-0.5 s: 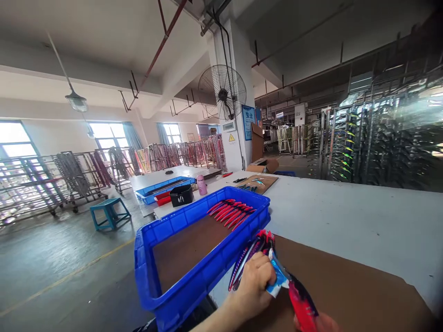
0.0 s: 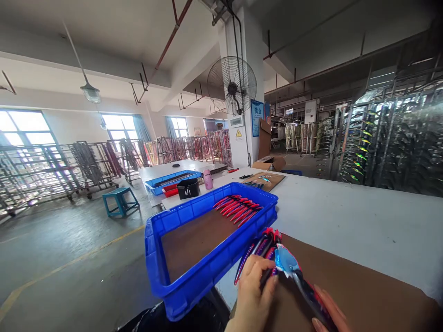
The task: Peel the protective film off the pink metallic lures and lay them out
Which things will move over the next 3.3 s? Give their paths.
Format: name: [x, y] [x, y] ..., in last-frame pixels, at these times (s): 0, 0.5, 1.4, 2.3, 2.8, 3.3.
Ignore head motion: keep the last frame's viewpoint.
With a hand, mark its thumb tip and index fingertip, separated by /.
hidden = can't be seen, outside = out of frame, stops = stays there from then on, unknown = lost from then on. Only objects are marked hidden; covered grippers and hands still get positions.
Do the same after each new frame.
pink and purple metallic lure: hidden [307, 297] [316, 314] [324, 298] [327, 292] [340, 290]
blue and pink protective film: [285, 261] [277, 265] [279, 305] [291, 308] outside hidden
left hand: [273, 276]/[277, 270] [285, 282]/[283, 289] [281, 302]/[283, 306] [277, 281]/[280, 286] [241, 313]/[246, 316] [233, 307]/[237, 302]

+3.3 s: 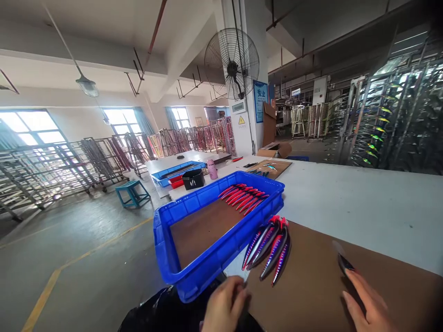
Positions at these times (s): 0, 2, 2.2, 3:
pink and purple metallic lure: [353, 279] [372, 298] stops
pink and purple metallic lure: [273, 254] hidden hidden [319, 312]
blue and pink protective film: hidden [286, 271] [285, 277] [297, 256]
left hand: [241, 292]/[245, 287] [283, 273]/[278, 280] [280, 275]/[276, 284] [287, 281]/[290, 275]

